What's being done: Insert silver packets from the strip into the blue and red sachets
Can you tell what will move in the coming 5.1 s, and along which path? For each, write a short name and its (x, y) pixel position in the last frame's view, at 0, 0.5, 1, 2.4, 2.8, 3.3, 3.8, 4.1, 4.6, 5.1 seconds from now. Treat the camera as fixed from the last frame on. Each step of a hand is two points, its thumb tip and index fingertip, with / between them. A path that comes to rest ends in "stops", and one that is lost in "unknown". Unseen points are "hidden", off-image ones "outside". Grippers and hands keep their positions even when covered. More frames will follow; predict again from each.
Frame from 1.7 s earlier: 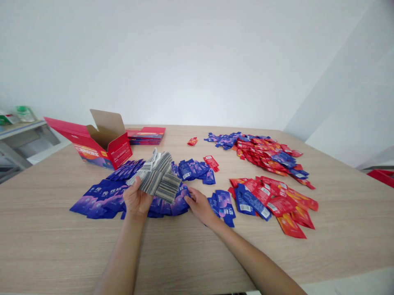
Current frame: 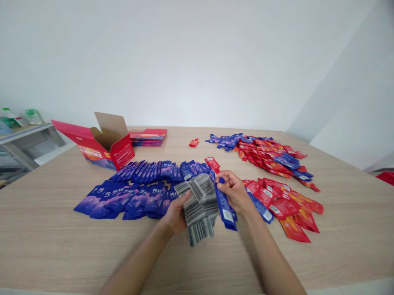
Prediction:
grey striped cloth: (199, 206) (203, 220) (198, 222) (191, 205) (188, 202) (188, 195) (199, 227) (188, 210) (182, 190) (186, 186)
blue sachet: (224, 202) (192, 192) (178, 199) (179, 208) (168, 211) (169, 213) (182, 196) (167, 196) (159, 197) (153, 198)
left hand: (191, 191)/(202, 194) (194, 192)/(202, 189) (190, 188)/(201, 185) (184, 186)/(199, 185) (175, 183)/(196, 183) (175, 182)/(194, 181) (190, 194)/(209, 191) (173, 185)/(197, 182) (163, 182)/(188, 177) (170, 186)/(191, 181)
right hand: (217, 185)/(219, 177) (215, 186)/(204, 180) (195, 200)/(192, 181) (188, 232)/(184, 192) (188, 226)/(181, 195) (183, 246)/(179, 198) (196, 206)/(192, 182) (191, 212)/(191, 186) (181, 221)/(187, 193) (191, 210)/(189, 191)

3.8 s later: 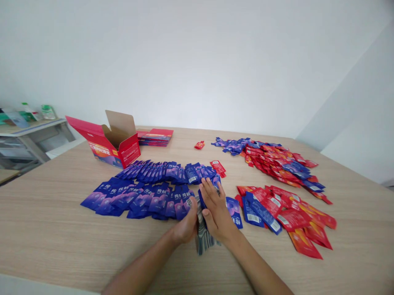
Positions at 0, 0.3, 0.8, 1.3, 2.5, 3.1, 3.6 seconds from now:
grey striped cloth: (204, 231) (193, 213) (187, 192) (192, 188) (190, 190) (201, 230) (197, 217)
blue sachet: (203, 201) (197, 200) (196, 200) (194, 200) (189, 199) (188, 202) (204, 198)
left hand: (195, 196)/(214, 194) (178, 186)/(203, 185) (169, 183)/(194, 179) (175, 187)/(197, 183) (168, 185)/(190, 182) (178, 190)/(197, 189) (176, 186)/(205, 183)
right hand: (201, 210)/(199, 185) (197, 216)/(197, 188) (186, 224)/(193, 195) (196, 213)/(196, 193) (197, 209)/(190, 198) (192, 213)/(188, 200) (199, 201)/(205, 192)

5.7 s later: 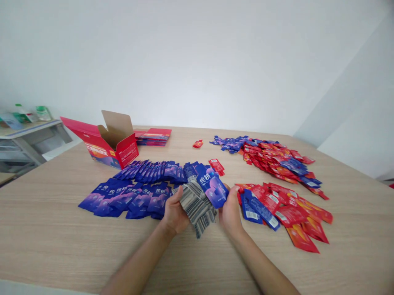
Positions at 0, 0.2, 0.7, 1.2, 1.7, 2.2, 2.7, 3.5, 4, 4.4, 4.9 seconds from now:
grey striped cloth: (197, 206) (196, 204) (194, 204) (194, 202) (190, 202) (191, 211) (196, 221) (196, 213) (183, 185) (196, 190) (197, 199)
blue sachet: (212, 186) (213, 183) (211, 184) (209, 183) (205, 186) (196, 192) (198, 195) (197, 199) (181, 200) (189, 206) (193, 213)
left hand: (183, 185)/(199, 188) (184, 186)/(197, 189) (178, 182)/(194, 186) (183, 188)/(195, 187) (185, 185)/(199, 185) (184, 184)/(199, 185) (190, 191)/(201, 192) (191, 190)/(205, 191) (157, 180)/(184, 175) (171, 185)/(197, 189) (174, 187)/(204, 188)
right hand: (236, 186)/(215, 184) (237, 182)/(216, 182) (234, 182)/(216, 180) (223, 181)/(214, 181) (211, 187)/(214, 180) (202, 198)/(200, 190) (203, 200)/(201, 195) (190, 216)/(195, 190) (187, 233)/(182, 203) (188, 230)/(184, 204) (184, 241)/(183, 197)

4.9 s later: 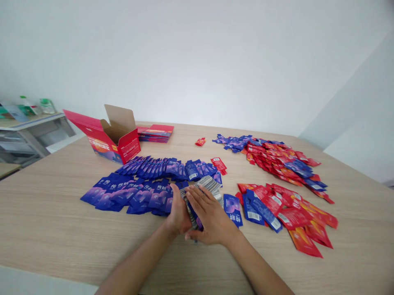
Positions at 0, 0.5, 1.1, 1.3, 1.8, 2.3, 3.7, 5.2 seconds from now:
grey striped cloth: (198, 197) (188, 188) (206, 220) (210, 225) (198, 217) (205, 238) (207, 214) (204, 212)
blue sachet: (194, 211) (193, 215) (215, 195) (224, 186) (204, 186) (203, 202) (226, 187) (221, 183)
left hand: (175, 185)/(206, 186) (164, 180)/(193, 177) (192, 193)/(220, 193) (198, 196)/(229, 201) (181, 187)/(208, 185) (189, 192)/(215, 192) (201, 199)/(211, 202) (197, 193)/(208, 197)
right hand: (184, 239)/(184, 194) (185, 244)/(183, 198) (211, 189)/(212, 175) (219, 186)/(225, 171) (203, 197)/(197, 184) (193, 220)/(202, 185) (231, 178)/(228, 165) (225, 178)/(230, 168)

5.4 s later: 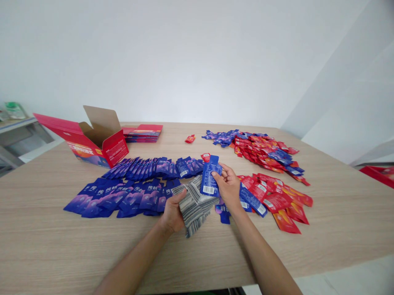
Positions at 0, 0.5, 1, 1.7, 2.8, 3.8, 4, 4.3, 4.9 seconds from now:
grey striped cloth: (195, 206) (196, 206) (197, 206) (196, 205) (150, 177) (173, 187) (177, 189) (180, 190) (188, 211)
blue sachet: (211, 177) (227, 180) (229, 181) (229, 180) hidden (193, 204) stops
blue sachet: (223, 211) (223, 211) (223, 211) (223, 211) (223, 211) (223, 205) (220, 205) (217, 194) (175, 187)
left hand: (187, 189)/(200, 191) (187, 190)/(200, 191) (188, 191)/(200, 193) (188, 192)/(200, 194) (125, 173)/(145, 162) (161, 177)/(168, 171) (163, 176)/(175, 173) (162, 175)/(178, 173) (172, 181)/(194, 178)
right hand: (213, 173)/(218, 163) (222, 173)/(220, 168) (229, 167)/(215, 165) (221, 168)/(215, 167) unknown

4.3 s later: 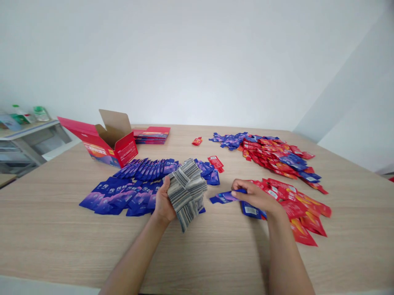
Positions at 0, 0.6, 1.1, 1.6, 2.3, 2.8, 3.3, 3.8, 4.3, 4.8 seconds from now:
grey striped cloth: (187, 192) (195, 213) (188, 206) (183, 196) (194, 211) (186, 200) (197, 227) (197, 224) (184, 192) (195, 214)
blue sachet: (225, 197) (192, 189) (183, 195) (187, 201) (193, 211) (194, 210) (195, 208) (192, 196) (182, 194) (192, 193)
left hand: (170, 176)/(186, 175) (179, 182)/(201, 181) (169, 181)/(194, 177) (167, 177)/(191, 176) (181, 184)/(208, 187) (169, 179)/(196, 179) (188, 190)/(215, 192) (180, 186)/(208, 185) (159, 180)/(188, 173) (178, 188)/(205, 182)
right hand: (231, 193)/(235, 192) (192, 208)/(191, 184) (189, 214)/(184, 190) (190, 229)/(186, 200) (186, 235)/(186, 193) (186, 230)/(183, 195) (194, 227)/(194, 186) (191, 216)/(193, 191) (195, 210)/(187, 196) (198, 209)/(198, 182)

